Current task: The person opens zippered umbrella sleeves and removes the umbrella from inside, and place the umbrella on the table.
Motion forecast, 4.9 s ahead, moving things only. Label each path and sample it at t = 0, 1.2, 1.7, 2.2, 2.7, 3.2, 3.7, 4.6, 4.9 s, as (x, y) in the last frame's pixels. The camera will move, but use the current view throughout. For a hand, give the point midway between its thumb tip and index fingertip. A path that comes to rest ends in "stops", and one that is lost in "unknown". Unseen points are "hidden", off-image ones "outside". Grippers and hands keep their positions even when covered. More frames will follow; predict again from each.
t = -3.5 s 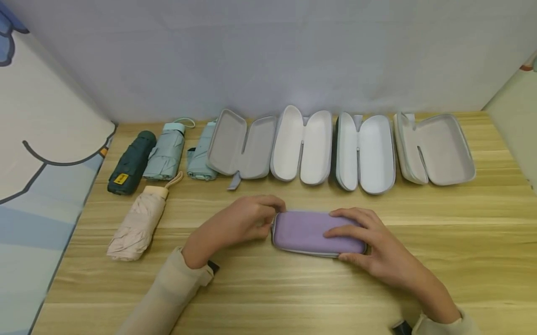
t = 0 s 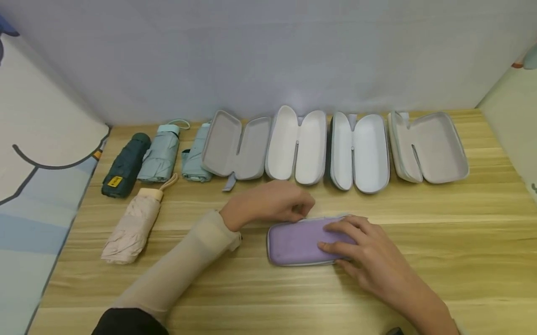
left hand: (295, 215) (304, 215) (295, 235) (292, 240) (286, 236) (281, 223) (280, 209) (269, 203) (264, 201)
right hand: (321, 250) (322, 250) (321, 247) (323, 243) (327, 236) (329, 225) (330, 209) (335, 207) (334, 200)

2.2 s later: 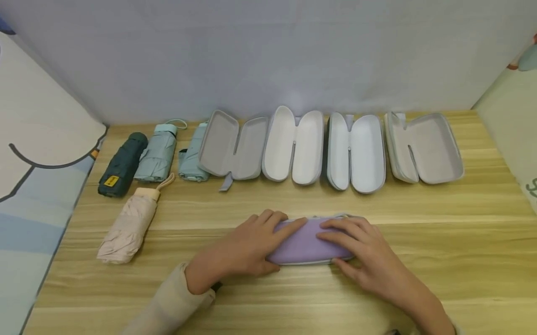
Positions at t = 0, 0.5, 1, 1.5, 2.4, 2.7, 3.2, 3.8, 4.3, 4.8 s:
left hand: (289, 240) (283, 236) (278, 223) (277, 209) (265, 203) (261, 201) (292, 234) (308, 254) (309, 251) (309, 248)
right hand: (319, 243) (324, 236) (326, 224) (326, 209) (331, 207) (331, 200) stops

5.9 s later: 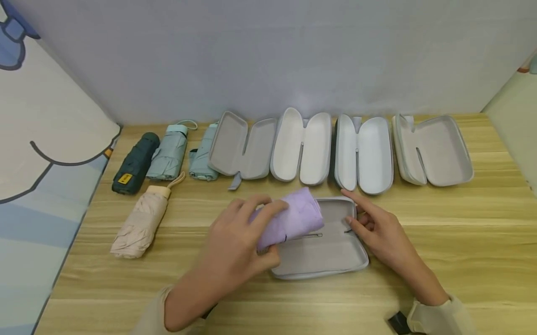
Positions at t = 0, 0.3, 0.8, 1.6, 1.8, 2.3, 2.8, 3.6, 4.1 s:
purple zippered umbrella case: (317, 238) (317, 238) (317, 238) (316, 240) (315, 242) (308, 250) (305, 256) (261, 230) hidden
purple folded umbrella: (279, 221) (240, 207) (189, 207) (182, 218) stops
left hand: (274, 222) (238, 206) (196, 201) (191, 206) (197, 207) (253, 220) (261, 230) (220, 225) unknown
right hand: (336, 203) (336, 204) (336, 204) (334, 205) (333, 206) (324, 209) (316, 210) (315, 214) unknown

